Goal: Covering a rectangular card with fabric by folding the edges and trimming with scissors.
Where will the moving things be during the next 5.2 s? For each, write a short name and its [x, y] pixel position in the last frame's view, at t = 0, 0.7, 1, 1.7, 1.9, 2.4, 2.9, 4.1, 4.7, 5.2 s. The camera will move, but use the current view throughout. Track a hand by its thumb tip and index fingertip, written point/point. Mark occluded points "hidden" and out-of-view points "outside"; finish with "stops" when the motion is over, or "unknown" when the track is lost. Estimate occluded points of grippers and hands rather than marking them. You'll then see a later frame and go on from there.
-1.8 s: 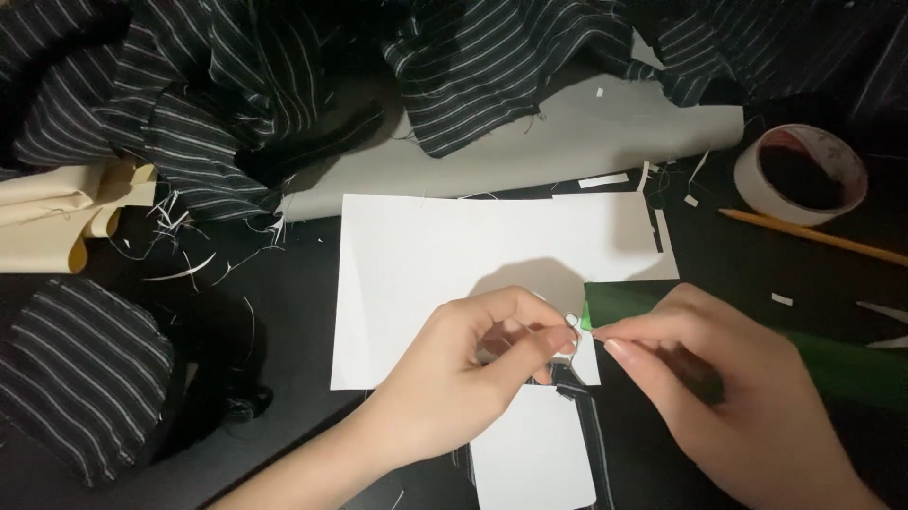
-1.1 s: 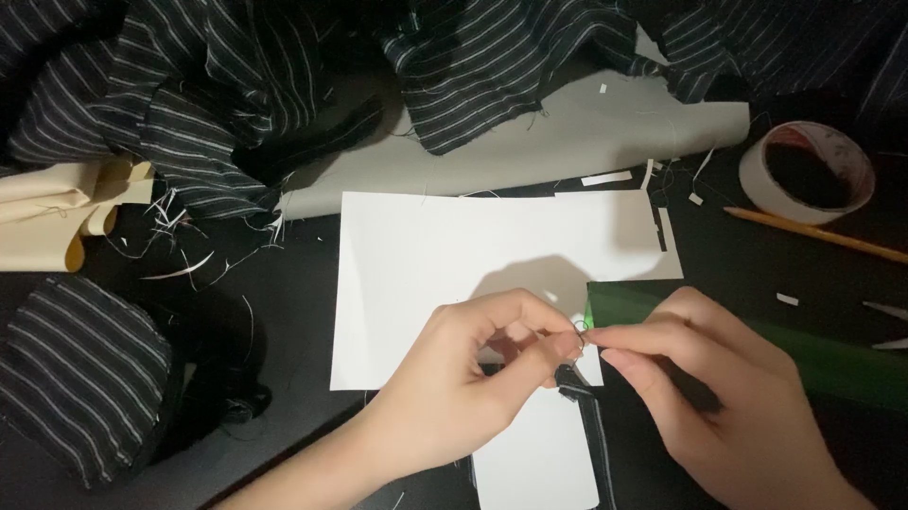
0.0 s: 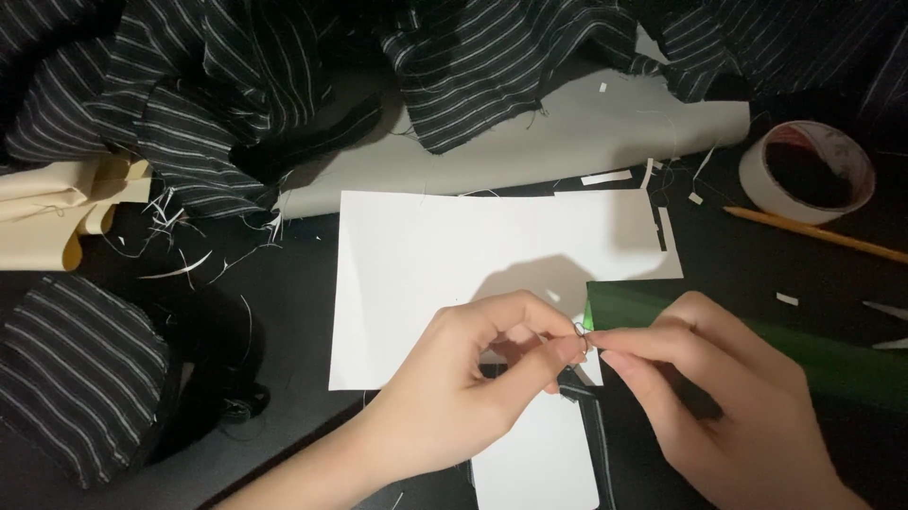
small strip of clear tape: [586, 339] [582, 333] [588, 345] [590, 358] [590, 354] [583, 354] [583, 349] [589, 346] [586, 346] [583, 340]
left hand: [574, 346]/[581, 362] [568, 340]/[575, 358] [569, 346]/[578, 360] [580, 353]/[580, 369] [576, 347]/[579, 371] [569, 340]/[565, 365] [568, 339]/[557, 366] [576, 349]/[563, 347] stops
right hand: [625, 348]/[599, 341] [654, 337]/[644, 365] [616, 366]/[592, 395] [620, 365]/[610, 398] [621, 360]/[605, 387] [615, 362]/[595, 365] [609, 375]/[604, 369] [600, 369]/[596, 386] [602, 369]/[578, 375] [599, 374]/[592, 389]

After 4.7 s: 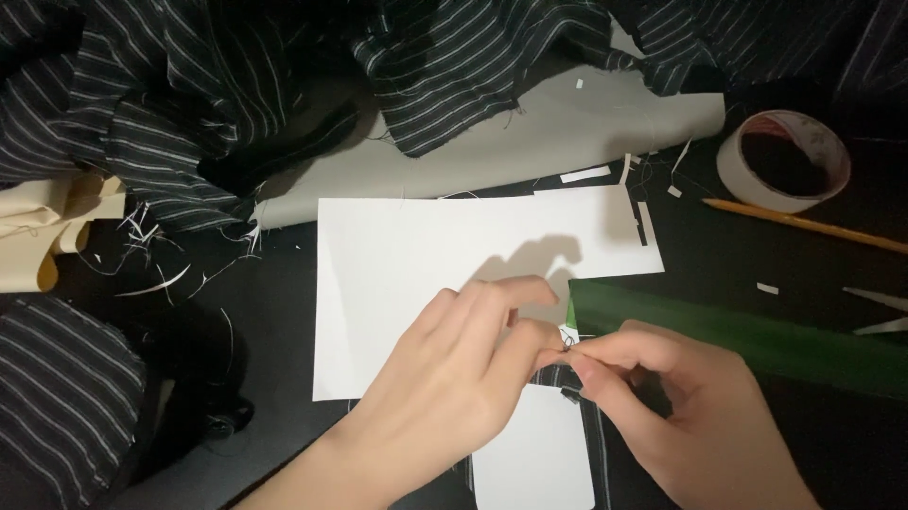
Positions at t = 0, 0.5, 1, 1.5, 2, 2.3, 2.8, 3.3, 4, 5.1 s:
left hand: [537, 340]/[533, 348] [541, 342]/[534, 351] [545, 353]/[543, 335] [558, 356]/[547, 343] [550, 356]/[541, 362] [550, 361]/[547, 361] [545, 357]/[533, 360] [548, 364]/[544, 365] [526, 357]/[537, 365] [548, 358]/[546, 358]
right hand: [583, 368]/[561, 375] [581, 372]/[576, 387] [581, 370]/[565, 382] [580, 373]/[566, 384] [575, 381]/[567, 390] [576, 378]/[573, 393] [570, 377]/[557, 388] [570, 380]/[559, 394] stops

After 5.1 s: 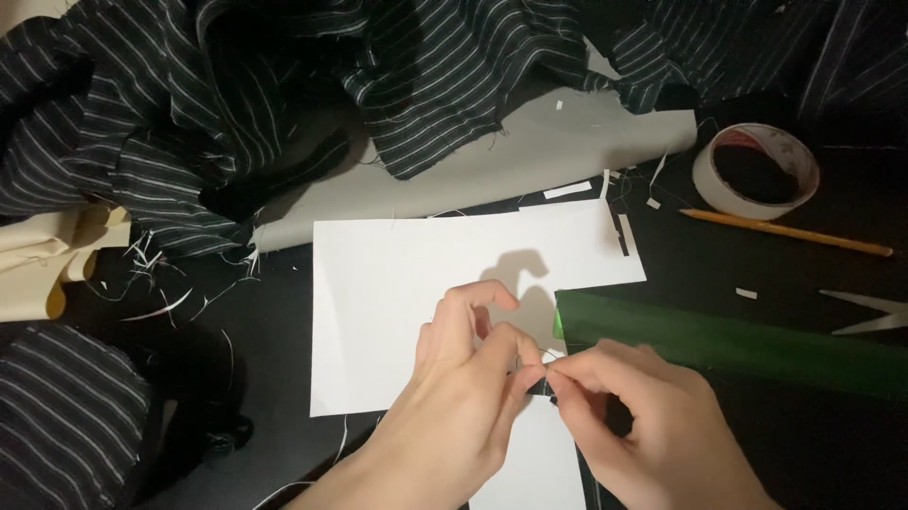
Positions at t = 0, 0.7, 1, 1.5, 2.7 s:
left hand: [530, 368]/[528, 367] [550, 371]/[534, 362] [548, 366]/[537, 361] [540, 368]/[538, 357] [539, 357]/[530, 356]
right hand: [559, 388]/[551, 399] [580, 363]/[560, 394] [576, 367]/[556, 389] [569, 374]/[552, 390] [571, 365]/[555, 378]

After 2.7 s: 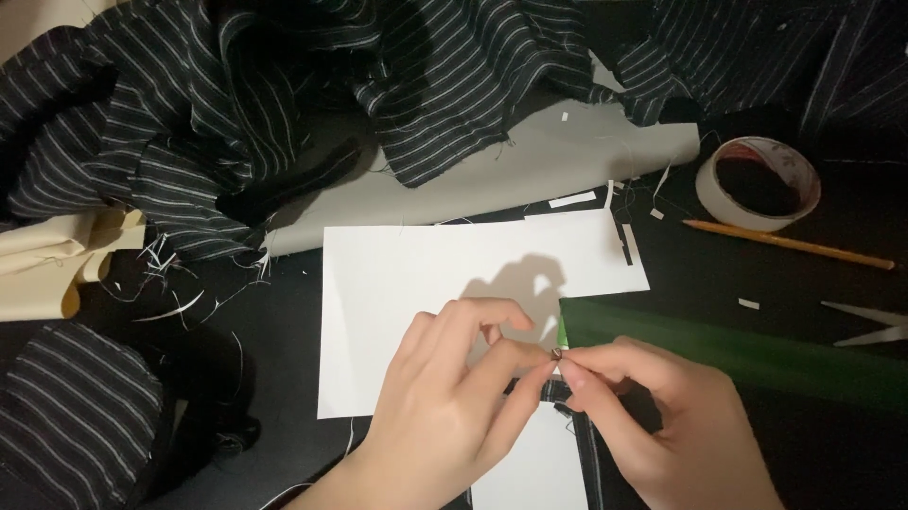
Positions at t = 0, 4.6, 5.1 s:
white card on striped fabric piece: [529, 465] [498, 477] [500, 467]
small strip of clear tape: [556, 356] [535, 356] [538, 362]
left hand: [546, 364]/[537, 363] [520, 379]/[534, 375] [515, 374]/[530, 372]
right hand: [576, 373]/[560, 385] [888, 358]/[868, 358] unknown

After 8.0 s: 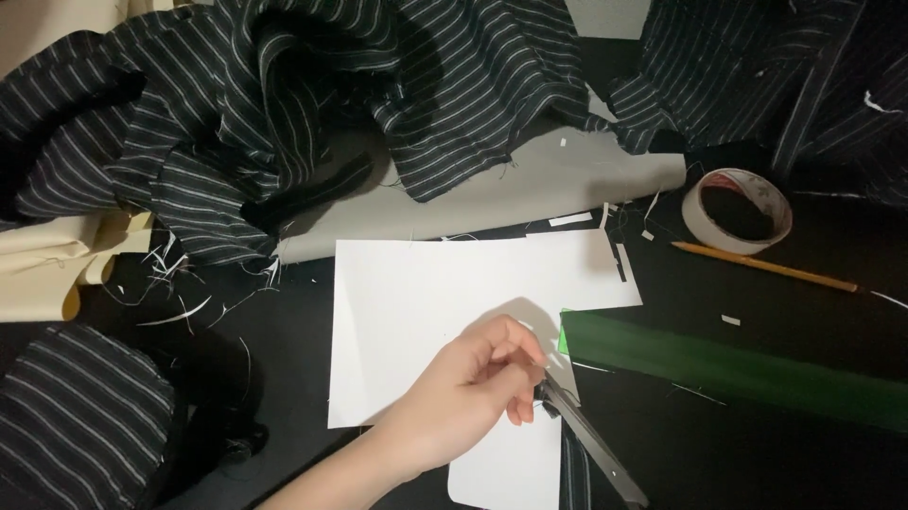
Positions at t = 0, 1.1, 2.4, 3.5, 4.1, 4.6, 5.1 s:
metal scissors with amber handles: hidden [706, 418] [734, 310] stops
white card on striped fabric piece: [508, 458] [509, 459] [515, 464] [531, 469] [540, 467] [547, 468] [553, 470]
left hand: [513, 376]/[541, 370] [512, 375]/[540, 371] [521, 380]/[544, 375] [566, 421]/[562, 389] [588, 453]/[555, 383] [592, 453]/[555, 380] [576, 406]/[589, 385]

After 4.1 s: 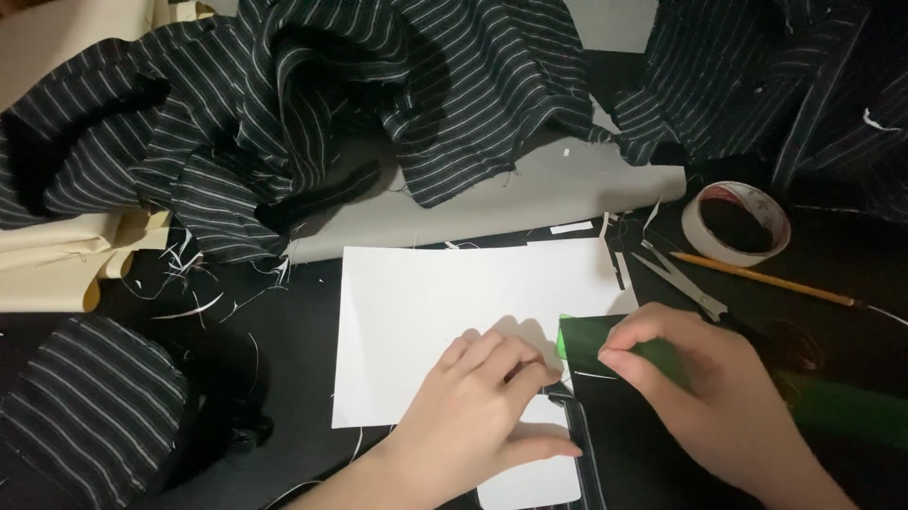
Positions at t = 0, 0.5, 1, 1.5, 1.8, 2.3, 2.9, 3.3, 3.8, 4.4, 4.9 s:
left hand: [578, 449]/[548, 380] [582, 449]/[549, 378] [565, 400]/[579, 382] [542, 365]/[549, 373] [548, 371]/[541, 381] [550, 367]/[540, 368] [547, 359]/[532, 357] [545, 361]/[531, 358] [534, 355]/[530, 356] [544, 382]/[538, 358] [541, 377]/[537, 353]
right hand: [611, 355]/[611, 370] [602, 362]/[587, 384] [596, 352]/[588, 359] [602, 357]/[600, 361] [590, 380]/[598, 396] [581, 402]/[603, 417] [563, 418]/[570, 420] [544, 400]/[536, 392] [543, 388]/[526, 380] [534, 392]/[541, 361] [543, 388]/[540, 384]

